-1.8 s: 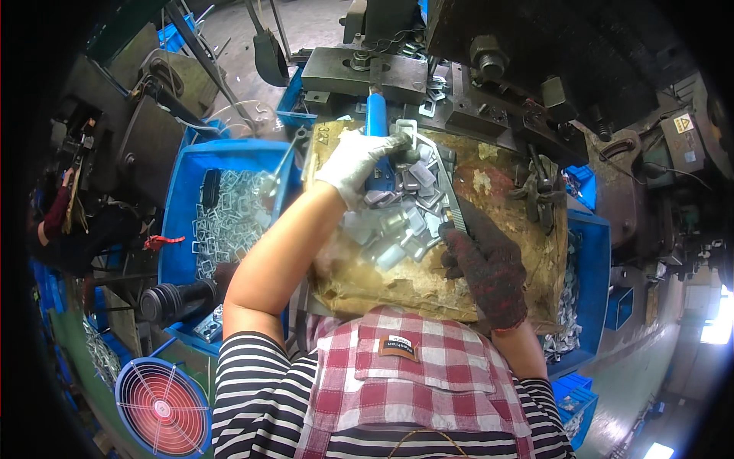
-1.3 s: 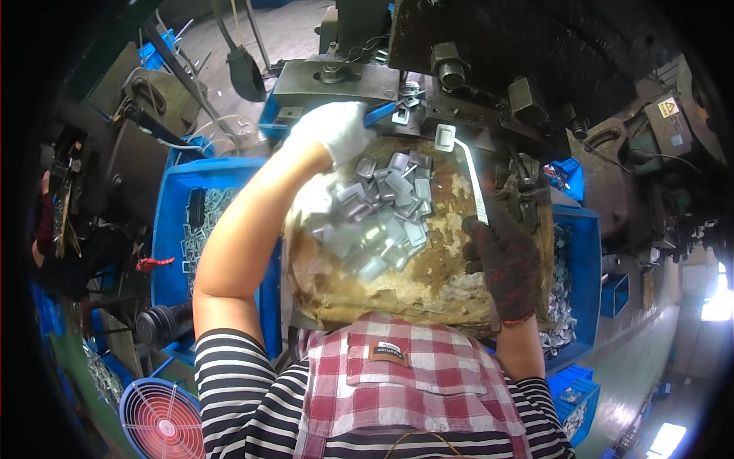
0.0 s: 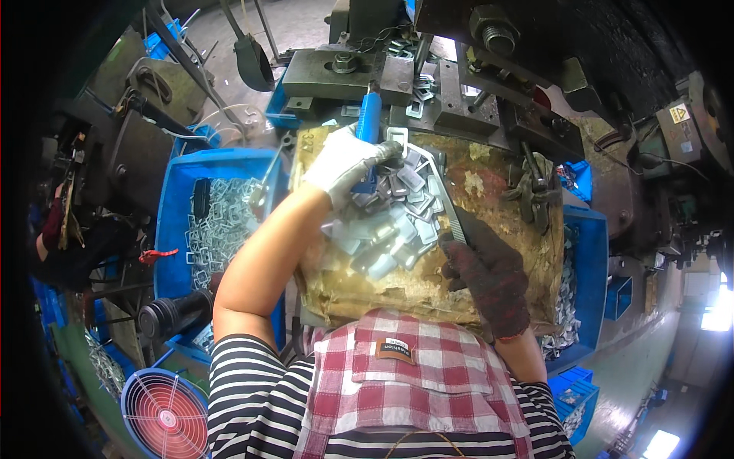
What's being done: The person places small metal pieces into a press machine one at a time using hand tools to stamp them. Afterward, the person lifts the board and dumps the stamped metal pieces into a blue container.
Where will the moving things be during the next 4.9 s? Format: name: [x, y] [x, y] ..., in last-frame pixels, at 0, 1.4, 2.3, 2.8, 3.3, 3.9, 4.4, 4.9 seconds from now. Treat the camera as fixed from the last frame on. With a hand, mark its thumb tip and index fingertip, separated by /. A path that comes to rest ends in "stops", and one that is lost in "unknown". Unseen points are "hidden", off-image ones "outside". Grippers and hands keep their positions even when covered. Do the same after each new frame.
blue-handled screwdriver: [370, 112] [415, 170] [358, 109] [378, 112] [427, 75] [387, 147] [370, 147] [367, 111]
long bent metal tweezers: [445, 197] [490, 139] [434, 193] [458, 183] [513, 152] [520, 145] [499, 188] [444, 191]
small rectangular metal piece: hidden hidden [388, 136] [422, 132] [489, 108] hidden hidden hidden
left hand: [402, 149]/[379, 140] [407, 183]/[401, 167] [392, 139]/[378, 134] [399, 131]/[388, 131] [401, 94]/[397, 94] [385, 169]/[376, 153] [354, 166]/[352, 150] [391, 134]/[385, 137]
right hand: [453, 247]/[454, 211] [481, 166]/[486, 141] [440, 241]/[441, 210] [457, 232]/[463, 201] [510, 183]/[511, 161] [509, 169]/[522, 146] [492, 228]/[500, 198] [449, 243]/[450, 212]

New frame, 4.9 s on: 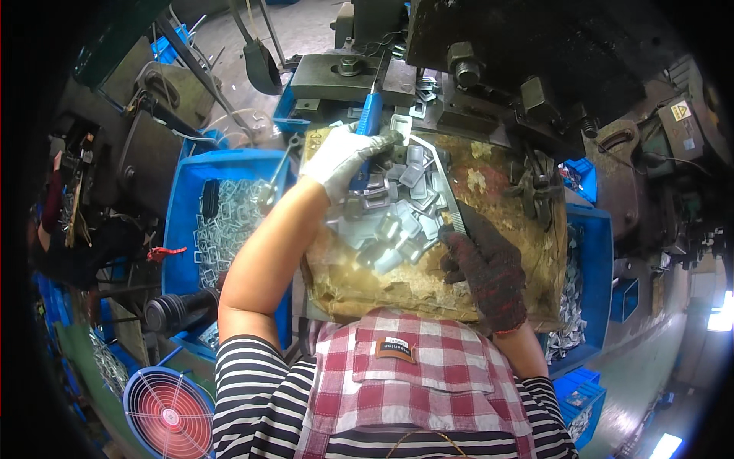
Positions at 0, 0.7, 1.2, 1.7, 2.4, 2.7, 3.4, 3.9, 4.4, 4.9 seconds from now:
blue-handled screwdriver: [370, 111] [438, 84] [382, 141] [377, 110] [391, 109] [438, 87] [374, 130] [382, 114] [384, 115] [429, 72]
long bent metal tweezers: [446, 187] [516, 159] [504, 136] [450, 185] [486, 181] [519, 165] [517, 144] [449, 193] [487, 187] [507, 142]
small rectangular metal piece: [401, 127] [494, 112] hidden hidden hidden hidden hidden hidden hidden hidden
small rectangular metal piece: hidden hidden hidden [403, 133] [456, 133] [495, 116] hidden hidden hidden hidden
small rectangular metal piece: hidden hidden hidden hidden hidden hidden hidden [405, 142] [456, 137] hidden
left hand: [394, 133]/[389, 137] [400, 103]/[389, 102] [368, 150]/[366, 140] [405, 141]/[395, 144] [384, 122]/[369, 111] [416, 109]/[401, 101] [376, 156]/[371, 150] [409, 152]/[391, 145] [393, 138]/[383, 137] [400, 90]/[400, 91]
right hand: [452, 238]/[452, 208] [515, 191]/[516, 172] [496, 160]/[498, 144] [457, 237]/[457, 204] [482, 221]/[486, 198] [515, 199]/[517, 179] [509, 172]/[515, 148] [454, 241]/[456, 210] [480, 228]/[486, 202] [503, 174]/[505, 153]

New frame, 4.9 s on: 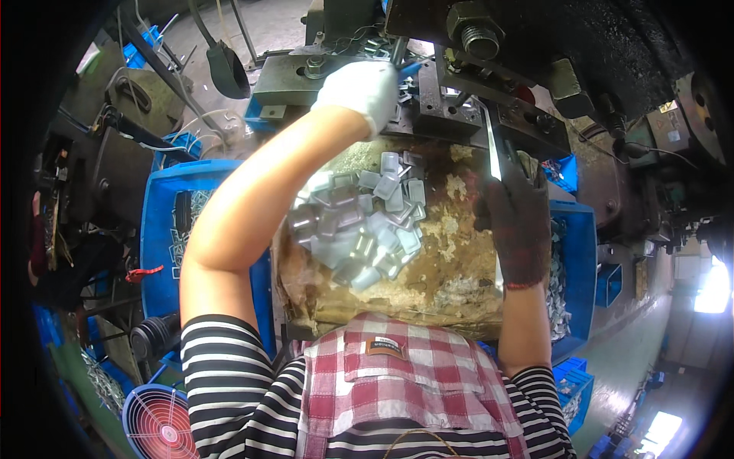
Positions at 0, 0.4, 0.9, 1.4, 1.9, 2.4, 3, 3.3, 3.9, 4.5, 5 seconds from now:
blue-handled screwdriver: [408, 70] [358, 169] [350, 165] [341, 118] [354, 119] [408, 91] [358, 156] [342, 115] [346, 125] [422, 93] [408, 180]
long bent metal tweezers: [492, 146] [484, 137] [485, 187] [427, 200] [431, 192] [505, 166] [490, 136] [479, 175] [419, 210] [508, 169] [481, 136]
small rectangular metal piece: hidden hidden hidden [376, 144] [391, 137] [480, 114] hidden hidden hidden hidden hidden
small rectangular metal piece: hidden hidden hidden hidden hidden hidden hidden [370, 139] [371, 157] [490, 121] hidden
left hand: [377, 90]/[377, 90] [332, 186]/[332, 172] [337, 186]/[330, 176] [368, 147]/[354, 144] [375, 149]/[369, 140] [373, 107]/[369, 102] [349, 176]/[338, 160] [375, 140]/[357, 146] [376, 158]/[363, 148] [399, 113]/[382, 106] [391, 199]/[383, 180]
right hand: [488, 179]/[489, 157] [471, 165]/[476, 140] [480, 230]/[484, 201] [433, 251]/[434, 217] [434, 247]/[435, 211] [500, 206]/[505, 181] [478, 163]/[485, 138] [479, 225]/[487, 194] [431, 256]/[430, 223] [503, 206]/[503, 182] [473, 161]/[482, 135]

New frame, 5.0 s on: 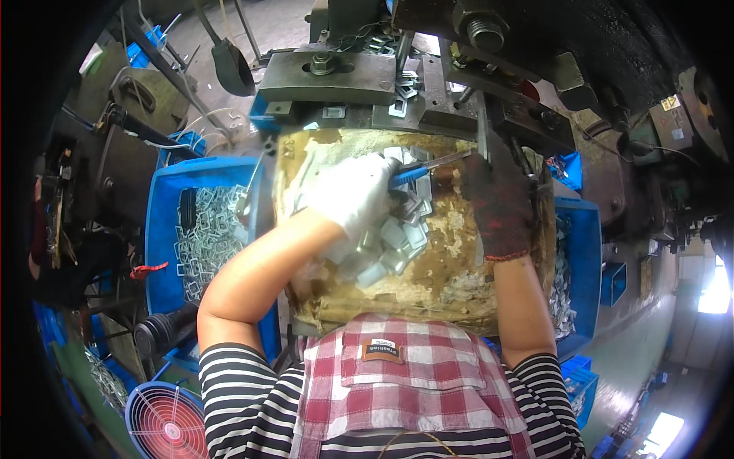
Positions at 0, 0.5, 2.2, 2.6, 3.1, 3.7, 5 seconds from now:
blue-handled screwdriver: [409, 176] [354, 119] [408, 168] [356, 128] [340, 128] [417, 83] [330, 116]
long bent metal tweezers: [482, 131] [444, 190] [508, 138] [444, 189] [419, 191] [510, 157] [429, 194]
small rectangular metal piece: hidden hidden hidden [372, 147] [375, 142] [485, 109] hidden
left hand: [392, 195]/[384, 177] [385, 150]/[366, 147] [379, 170]/[390, 151] [357, 149]/[357, 135] [359, 149]/[355, 134] [389, 102]/[379, 104] [357, 136]/[348, 123]
right hand: [474, 155]/[482, 130] [450, 240]/[452, 207] [495, 164]/[498, 139] [453, 235]/[456, 204] [427, 242]/[428, 209] [507, 193]/[509, 174] [436, 246]/[434, 211]

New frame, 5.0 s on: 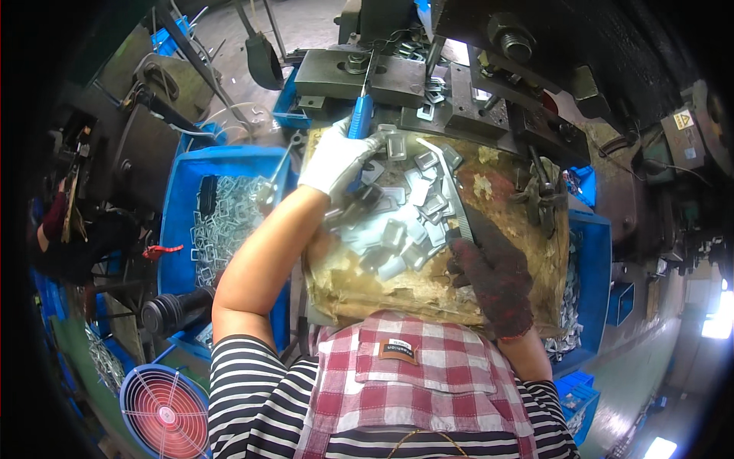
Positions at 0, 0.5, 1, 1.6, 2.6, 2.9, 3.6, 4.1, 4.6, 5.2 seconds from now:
blue-handled screwdriver: [362, 114] [371, 117] [449, 96] [419, 158] [374, 121] [394, 121] [384, 115] [351, 125] [371, 117] [388, 122]
long bent metal tweezers: [454, 195] [446, 191] [533, 168] [518, 139] [452, 201] [465, 194] [508, 138] [523, 159] [455, 195] [509, 185]
small rectangular metal piece: [395, 143] [402, 139] [509, 118] hidden hidden hidden hidden hidden hidden hidden
small rectangular metal piece: hidden hidden hidden hidden [406, 148] [433, 144] hidden hidden hidden hidden
small rectangular metal piece: hidden hidden hidden hidden hidden hidden hidden hidden [400, 142] [483, 131]
left hand: [388, 135]/[379, 122] [401, 135]/[397, 140] [421, 110]/[414, 114] [392, 173]/[390, 165] [394, 151]/[383, 146] [412, 142]/[398, 143] [383, 131]/[365, 123] [364, 144]/[354, 142] [405, 146]/[387, 144] [382, 146]/[376, 125]
right hand: [458, 246]/[458, 213] [452, 239]/[454, 205] [532, 205]/[537, 177] [505, 164]/[513, 141] [458, 251]/[459, 218] [464, 243]/[466, 213] [502, 162]/[506, 140] [517, 192]/[519, 173] [458, 247]/[458, 215] [506, 227]/[510, 199]

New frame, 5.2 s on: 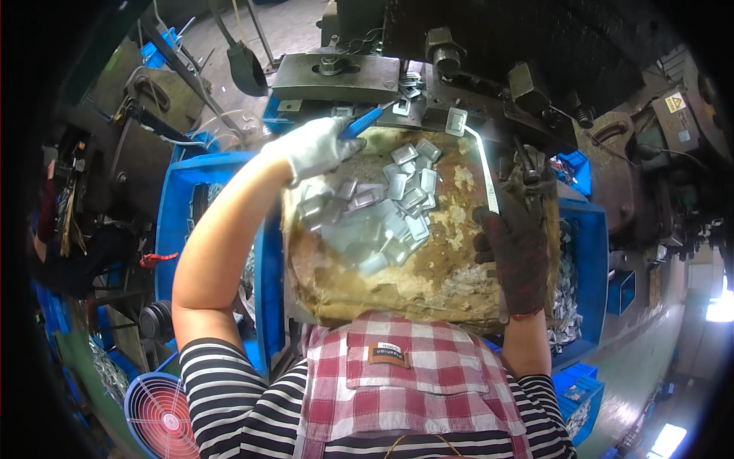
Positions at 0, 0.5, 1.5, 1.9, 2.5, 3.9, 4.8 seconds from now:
blue-handled screwdriver: [364, 122] [402, 72] [413, 46] [339, 93] [366, 138] [378, 166] [345, 186]
long bent metal tweezers: [487, 174] [497, 133] [495, 130] [500, 152] [470, 194] [485, 199] [491, 216]
small rectangular metal piece: [456, 122] [452, 109] [444, 84] [444, 84] [444, 84] hidden hidden
left hand: [358, 145]/[353, 126] [384, 100]/[375, 95] [374, 83]/[372, 85] [354, 118]/[340, 110] [353, 162]/[346, 152] [365, 188]/[354, 182] [343, 202]/[339, 181]
right hand: [487, 217]/[490, 189] [493, 164]/[494, 142] [487, 157]/[492, 139] [495, 194]/[501, 172] [475, 238]/[477, 212] [482, 243]/[491, 222] [503, 264]/[516, 230]

